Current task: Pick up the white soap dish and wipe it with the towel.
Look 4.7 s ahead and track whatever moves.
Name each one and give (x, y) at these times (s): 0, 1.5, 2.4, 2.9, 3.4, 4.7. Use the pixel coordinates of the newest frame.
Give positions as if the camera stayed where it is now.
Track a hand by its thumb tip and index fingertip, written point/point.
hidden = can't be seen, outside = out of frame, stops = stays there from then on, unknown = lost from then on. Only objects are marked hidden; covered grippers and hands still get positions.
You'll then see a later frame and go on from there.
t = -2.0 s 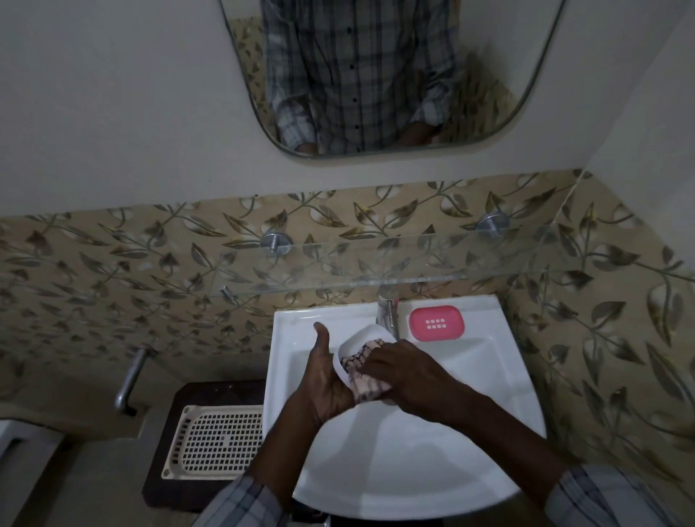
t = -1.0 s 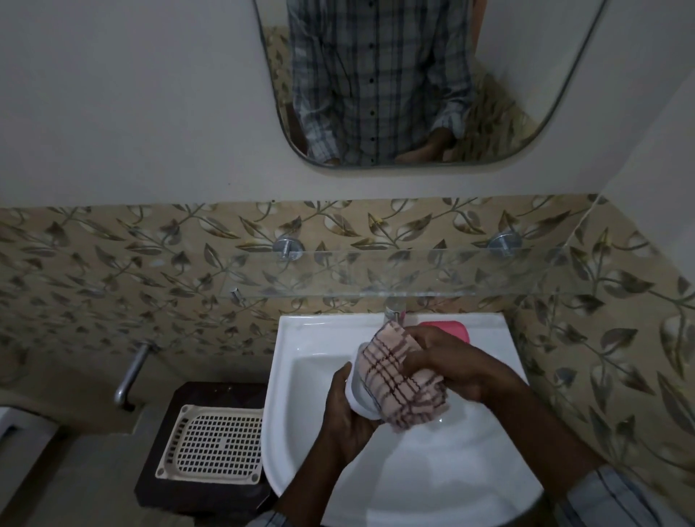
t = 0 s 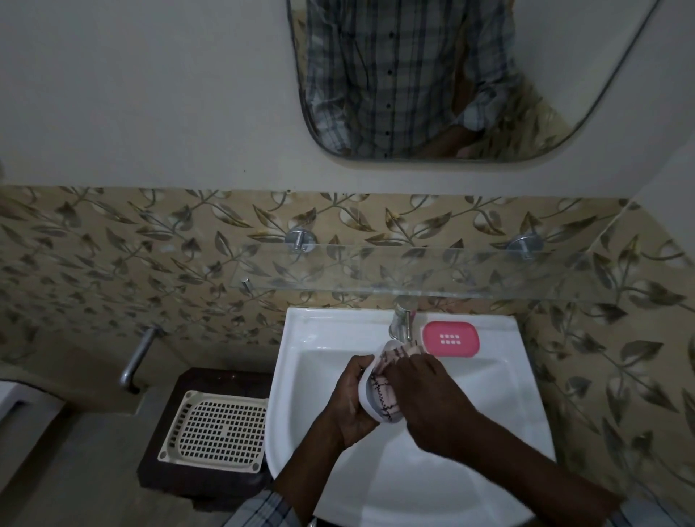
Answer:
white soap dish: (378, 386) (378, 371) (394, 357) (400, 358) hidden (391, 353)
checked towel: (393, 380) (396, 403) (405, 377) (427, 328) (392, 358) (419, 351)
left hand: (381, 366)/(403, 374) (374, 350)/(390, 369) (385, 336)/(411, 348) (380, 364)/(390, 355) (380, 361)/(387, 372) (370, 327)/(344, 296)
right hand: (411, 404)/(395, 379) (387, 381)/(380, 387) (398, 362)/(389, 356) (421, 348)/(417, 320) (393, 385)/(378, 338) (418, 349)/(419, 341)

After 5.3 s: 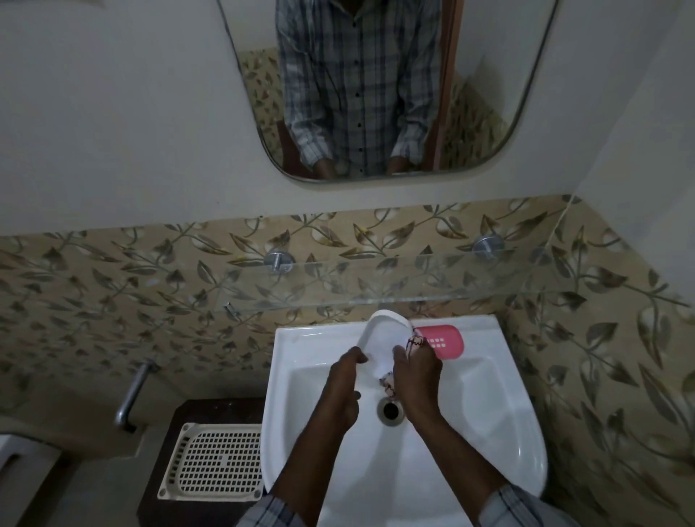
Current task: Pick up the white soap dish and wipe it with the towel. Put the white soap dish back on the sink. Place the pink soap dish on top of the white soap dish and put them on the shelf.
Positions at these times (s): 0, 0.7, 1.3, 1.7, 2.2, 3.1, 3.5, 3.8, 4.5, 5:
white soap dish: (383, 341) (352, 387) (322, 351) (330, 345) (295, 345) (347, 347) (352, 346) (337, 341) (355, 352) (357, 355)
pink soap dish: (439, 342) (439, 342) (439, 342) (439, 342) (439, 342) (439, 342) (439, 342) (439, 342) (404, 339) (376, 352)
checked towel: (404, 358) (363, 354) (368, 376) (416, 378) (347, 373) (333, 334) stops
left hand: (363, 357)/(359, 363) (327, 341)/(372, 343) (333, 352)/(333, 346) (340, 365)/(347, 346) (304, 365)/(308, 345) (355, 373)/(355, 343) (368, 363)/(358, 335) (352, 358)/(343, 333) (373, 366)/(357, 328) (377, 361)/(368, 330)
right hand: (400, 349)/(403, 346) (355, 364)/(352, 333) (386, 348)/(369, 350) (432, 362)/(408, 355) (356, 358)/(348, 353) (367, 338)/(359, 339) (379, 341)/(372, 354) (430, 349)/(435, 364) (407, 347)/(405, 335) (382, 356)/(378, 344)

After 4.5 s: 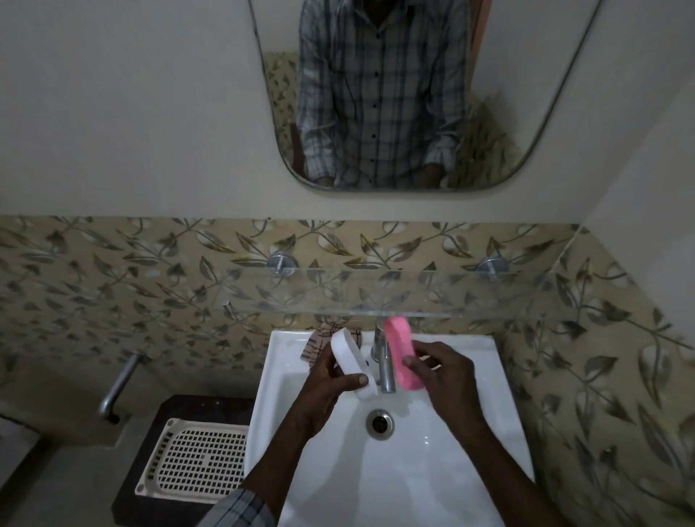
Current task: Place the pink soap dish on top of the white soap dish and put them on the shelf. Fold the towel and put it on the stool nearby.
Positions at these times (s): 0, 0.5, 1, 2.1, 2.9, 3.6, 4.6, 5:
white soap dish: (352, 362) (356, 364) (358, 369) (368, 359) (374, 366) (385, 275) stops
pink soap dish: (403, 353) (374, 364) (375, 371) (383, 360) (398, 362) (387, 298) (378, 300) (381, 300)
left hand: (369, 379)/(356, 338) (374, 373)/(367, 341) (372, 381)/(365, 345) (376, 367)/(379, 342) (369, 365)/(361, 346) (361, 270)/(356, 281) (331, 281)/(343, 290) (296, 380)/(308, 384)
right hand: (405, 362)/(404, 350) (380, 369)/(377, 356) (370, 397)/(382, 354) (377, 381)/(377, 352) (380, 407)/(394, 365) (415, 274)/(416, 279) (409, 281)/(407, 262) (353, 368)/(346, 358)

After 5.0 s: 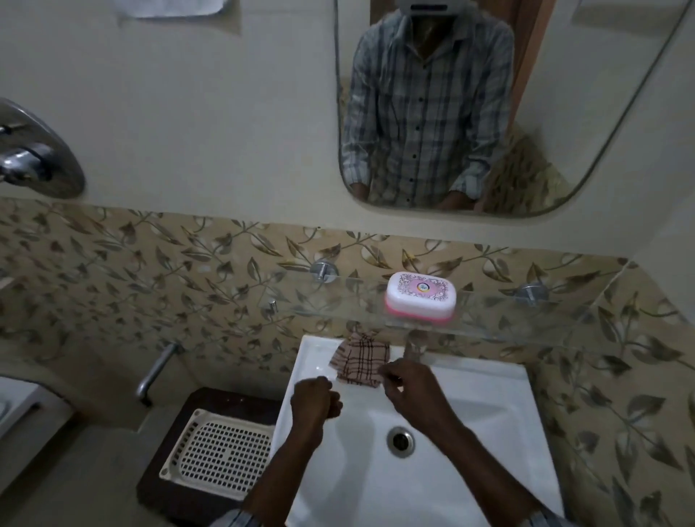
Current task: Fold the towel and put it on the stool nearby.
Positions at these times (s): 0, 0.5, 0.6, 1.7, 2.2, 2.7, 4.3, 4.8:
checked towel: (361, 360) (341, 337) (336, 335) (368, 360) (372, 382) (424, 420) (187, 433) (193, 440)
left hand: (326, 386)/(337, 391) (314, 394)/(344, 414) (306, 387)/(345, 401) (382, 398)/(375, 371) (358, 415)/(362, 406) (347, 395)/(354, 400) (187, 440)/(197, 428) unknown
right hand: (383, 379)/(377, 369) (351, 379)/(352, 373) (354, 377)/(349, 367) (389, 373)/(375, 362) (412, 362)/(406, 354) (441, 403)/(434, 402) (254, 451)/(261, 433) unknown

